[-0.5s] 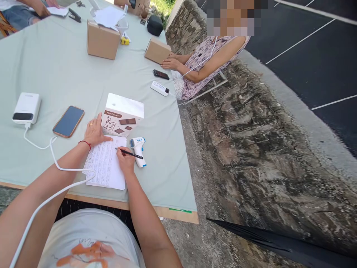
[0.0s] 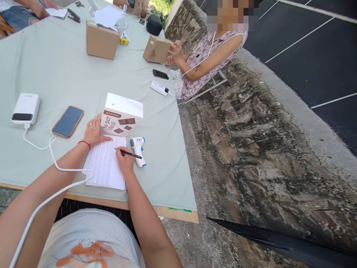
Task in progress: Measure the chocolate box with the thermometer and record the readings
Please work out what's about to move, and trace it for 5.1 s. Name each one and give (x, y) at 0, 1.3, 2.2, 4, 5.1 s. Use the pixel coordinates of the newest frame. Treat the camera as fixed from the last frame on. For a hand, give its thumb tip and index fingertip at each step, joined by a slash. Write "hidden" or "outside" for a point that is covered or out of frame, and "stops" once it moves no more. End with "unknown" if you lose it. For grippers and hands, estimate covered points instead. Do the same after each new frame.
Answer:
white and blue infrared thermometer: (138, 150) (138, 150) (138, 150) (138, 150) (125, 140)
black pen: (129, 153) (132, 154) (131, 154) (128, 160) (122, 162)
right hand: (118, 149)/(116, 150) (119, 150)/(117, 150) (120, 149)/(118, 149) (123, 149)/(121, 145) (121, 141)/(120, 146)

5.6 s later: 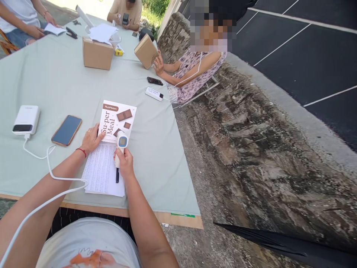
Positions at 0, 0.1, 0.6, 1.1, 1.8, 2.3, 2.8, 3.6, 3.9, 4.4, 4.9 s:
white and blue infrared thermometer: (121, 147) (122, 147) (126, 148) (136, 152) (136, 152) (137, 156) stops
black pen: (117, 173) (117, 173) (117, 173) (117, 173) (117, 173) (123, 165) (130, 166) (125, 162) stops

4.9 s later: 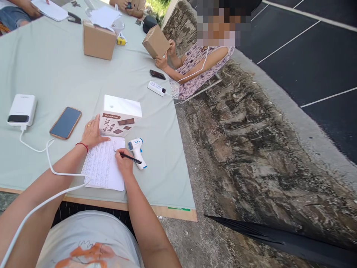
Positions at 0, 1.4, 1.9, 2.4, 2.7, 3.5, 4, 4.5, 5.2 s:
white and blue infrared thermometer: (137, 151) (137, 151) (136, 145) (136, 141) (123, 142) (123, 142) (130, 145) (137, 147) (137, 154)
black pen: (129, 156) (126, 162) (117, 161) (117, 161) (117, 161) (117, 161) (117, 161) (117, 161) (107, 160)
right hand: (117, 152)/(115, 153) (120, 152)/(118, 149) (128, 153)/(125, 145) (129, 147)/(132, 142) (118, 143)/(117, 144) (117, 144)/(121, 139) (123, 147)/(124, 145) (131, 152)/(138, 147) (117, 156)/(113, 155)

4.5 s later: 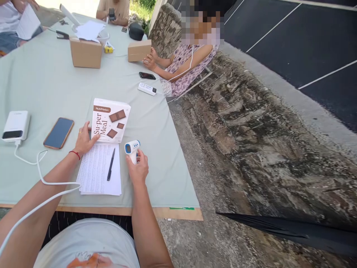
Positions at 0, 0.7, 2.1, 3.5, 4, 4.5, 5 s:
white and blue infrared thermometer: (133, 150) (134, 157) (134, 157) (134, 157) (134, 157) (134, 157) (132, 152)
black pen: (111, 165) (100, 166) (119, 161) (121, 161) (121, 161) (115, 166) (109, 168)
left hand: (99, 135)/(89, 121) (105, 144)/(95, 122) (104, 145)/(96, 124) (104, 145)/(96, 123) (101, 139)/(96, 124) (99, 135)/(93, 122) (93, 129)/(92, 125)
right hand: (127, 155)/(135, 150) (114, 161)/(110, 161) (112, 158)/(111, 158) (114, 158)/(113, 159) (114, 158)/(114, 159) (119, 158)/(115, 151) (128, 159)/(130, 151)

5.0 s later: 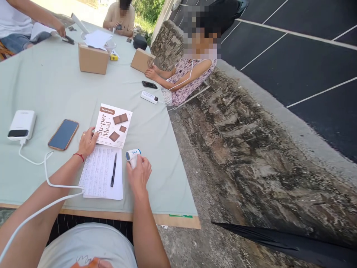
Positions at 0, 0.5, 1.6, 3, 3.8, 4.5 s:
white and blue infrared thermometer: (133, 157) (123, 151) (120, 151) (133, 158) (140, 162) (140, 162)
black pen: (114, 170) (114, 170) (114, 170) (114, 170) (125, 155) (125, 166)
left hand: (97, 132)/(96, 128) (102, 136)/(100, 130) (107, 142)/(101, 130) (104, 139)/(96, 124) (107, 147)/(98, 124) (107, 147)/(100, 124)
right hand: (129, 164)/(131, 156) (120, 155)/(118, 158) (115, 153)/(115, 154) (129, 163)/(133, 163) (122, 163)/(123, 165) (115, 163)/(115, 163)

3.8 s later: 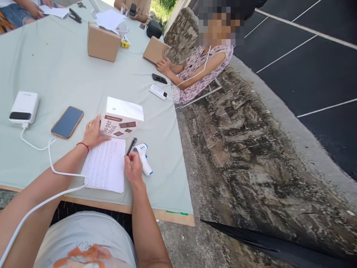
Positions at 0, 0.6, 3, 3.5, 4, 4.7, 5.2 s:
black pen: (131, 148) (130, 159) (130, 158) (131, 158) (131, 158) (132, 159) (122, 164)
right hand: (124, 156)/(124, 158) (116, 155)/(116, 155) (118, 155)/(118, 155) (118, 155)/(117, 155) (118, 155)/(118, 155) (119, 155)/(118, 156) (126, 158)/(120, 149)

